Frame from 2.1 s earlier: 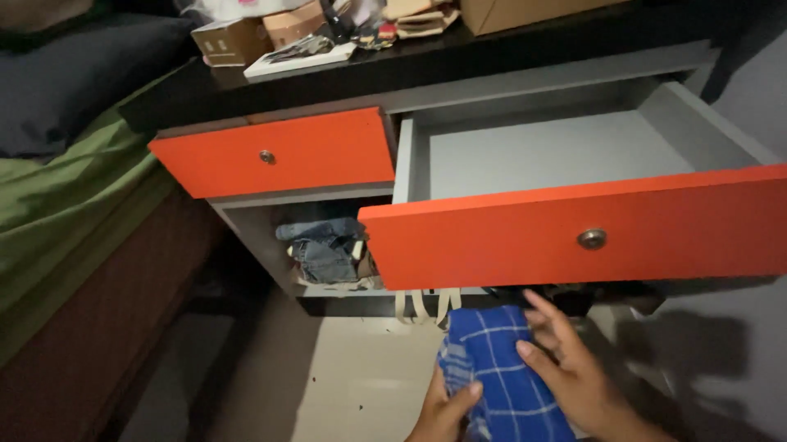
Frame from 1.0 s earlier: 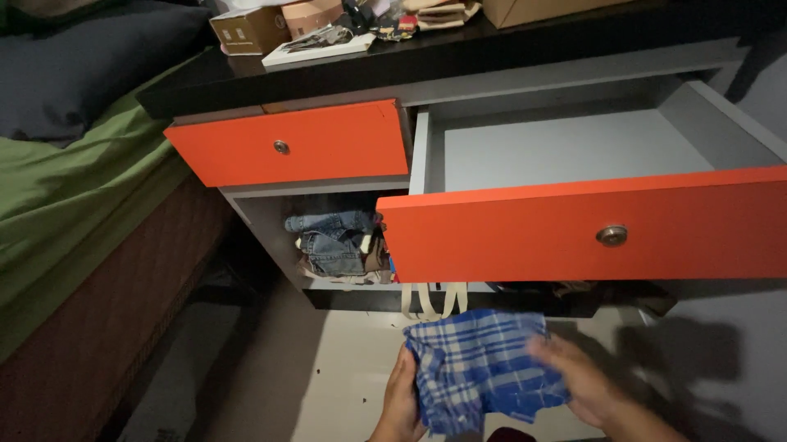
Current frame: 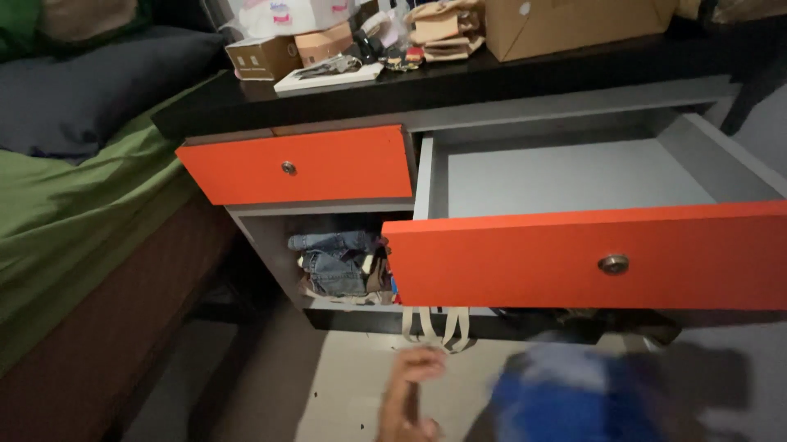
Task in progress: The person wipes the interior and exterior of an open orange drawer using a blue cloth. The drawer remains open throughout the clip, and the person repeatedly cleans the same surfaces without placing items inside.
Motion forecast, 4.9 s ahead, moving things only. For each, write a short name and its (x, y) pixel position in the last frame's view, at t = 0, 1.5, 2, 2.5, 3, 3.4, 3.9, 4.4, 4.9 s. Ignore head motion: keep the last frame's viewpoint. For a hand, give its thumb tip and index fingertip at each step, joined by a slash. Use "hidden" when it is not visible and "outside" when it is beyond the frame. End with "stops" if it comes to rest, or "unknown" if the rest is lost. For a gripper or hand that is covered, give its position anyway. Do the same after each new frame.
blue checked cloth: hidden (535, 267) (524, 262) (451, 286) (436, 284) (554, 225) (711, 222) (551, 230) (532, 232)
left hand: (434, 420)/(443, 373) (378, 248)/(416, 227) (342, 254)/(414, 227) (322, 266)/(414, 225) (315, 273)/(411, 226) (347, 265)/(401, 229) (380, 260)/(397, 229) (386, 306)/(381, 282) (492, 370)/(493, 358)

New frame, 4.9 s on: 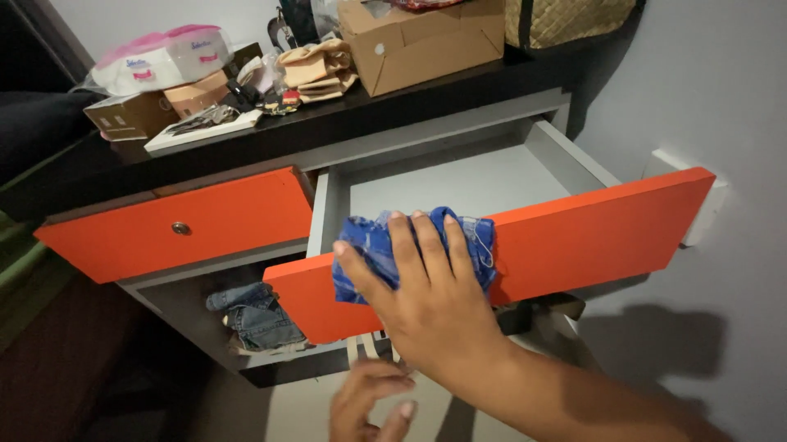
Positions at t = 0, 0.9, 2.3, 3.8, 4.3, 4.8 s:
blue checked cloth: (413, 255) (409, 274) (408, 273) (653, 222) (643, 202) (600, 252)
left hand: (412, 395)/(412, 381) (378, 293)/(360, 250) (377, 291)/(358, 252) (270, 278)/(304, 279) (278, 292)/(306, 273) (280, 289)/(304, 282)
right hand: (372, 286)/(349, 245) (498, 248)/(502, 230) (576, 272)/(576, 285) (611, 267)/(660, 230) (603, 231)/(617, 220) (564, 274)/(593, 241)

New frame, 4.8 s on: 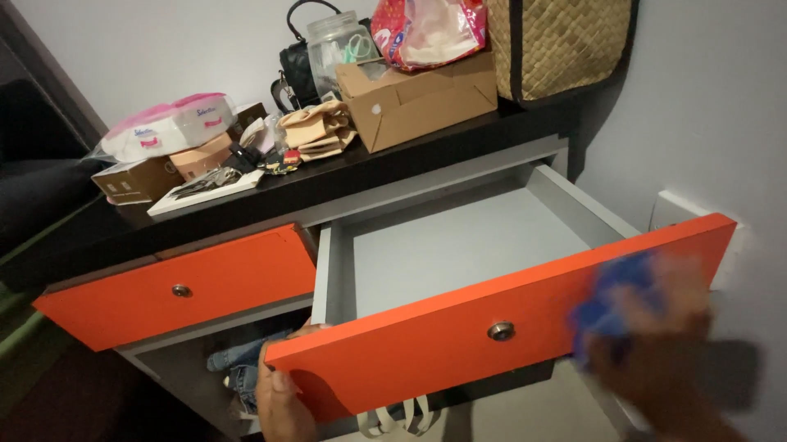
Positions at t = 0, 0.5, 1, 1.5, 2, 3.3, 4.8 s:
blue checked cloth: (621, 304) (606, 325) (660, 315) (569, 306) (536, 375) (354, 406) (647, 280)
left hand: (282, 362)/(308, 348) (279, 349)/(304, 333) (281, 355)/(308, 333) (278, 368)/(307, 351) (276, 367)/(307, 341) (211, 418)/(305, 343) (230, 408)/(307, 368)
right hand: (585, 329)/(612, 293) (568, 360)/(597, 311) (623, 342)/(677, 295) (527, 341)/(572, 287) (521, 403)/(522, 374) (348, 441)/(315, 407) (625, 292)/(691, 229)

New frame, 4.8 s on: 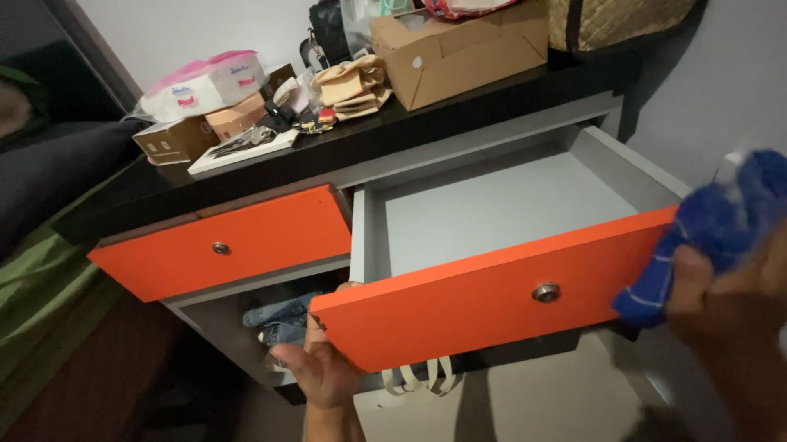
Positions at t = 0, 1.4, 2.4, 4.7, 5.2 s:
blue checked cloth: (711, 236) (733, 266) (742, 224) (660, 294) (738, 262)
left hand: (281, 345)/(350, 313) (281, 341)/(341, 288) (283, 342)/(351, 292) (320, 327)/(354, 300) (319, 328)/(353, 304)
right hand: (682, 250)/(772, 179) (713, 268)/outside (696, 195)/(732, 206) (632, 306)/(684, 270) (736, 205)/(712, 224)

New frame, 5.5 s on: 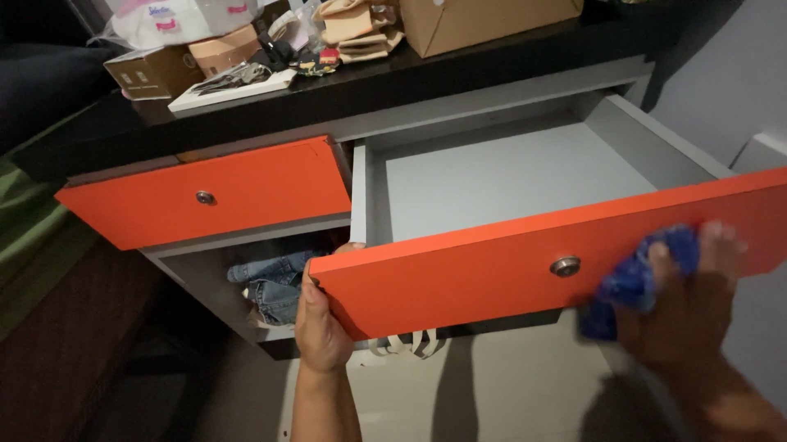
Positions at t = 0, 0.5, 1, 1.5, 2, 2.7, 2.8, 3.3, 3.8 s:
blue checked cloth: (646, 276) (636, 291) (493, 291) (436, 313) (397, 316) (381, 328) (383, 323) (401, 336) (434, 316)
left hand: (310, 287)/(344, 268) (311, 285)/(344, 261) (317, 285)/(356, 258) (318, 283)/(357, 251) (268, 299)/(353, 257) (241, 317)/(354, 241) (240, 318)/(344, 246) (244, 322)/(348, 242) (258, 321)/(349, 251)
right hand: (617, 307)/(661, 250) (626, 303)/(655, 270) (481, 306)/(478, 262) (422, 340)/(390, 312) (376, 346)/(339, 322) (342, 367)/(328, 339) (352, 361)/(326, 336) (390, 385)/(358, 361) (421, 336)/(384, 320)

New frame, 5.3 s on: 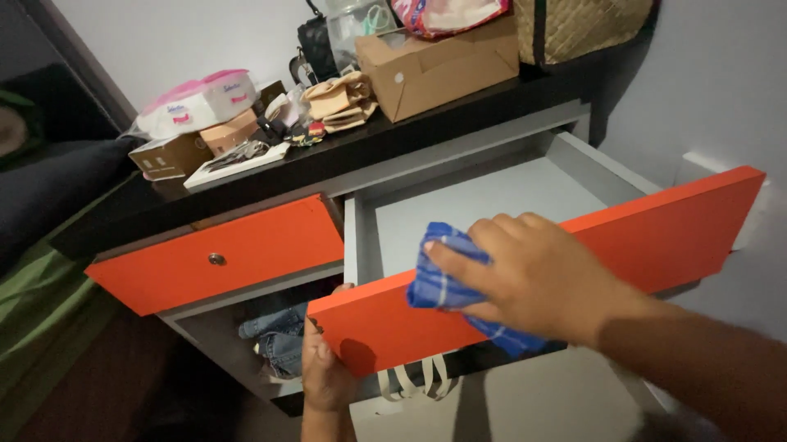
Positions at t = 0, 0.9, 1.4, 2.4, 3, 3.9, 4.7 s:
blue checked cloth: (465, 285) (692, 226) (614, 285) (405, 354) (410, 318) (559, 257) (392, 335)
left hand: (327, 342)/(333, 297) (330, 335)/(335, 300) (328, 329)/(336, 301) (269, 349)/(337, 291) (267, 357)/(340, 303) (275, 355)/(339, 296) (217, 409)/(274, 342)
right hand: (453, 305)/(434, 251) (678, 239)/(720, 185) (607, 295)/(618, 263) (408, 377)/(381, 353) (379, 303)/(394, 267) (541, 224)/(578, 216) (331, 391)/(309, 348)

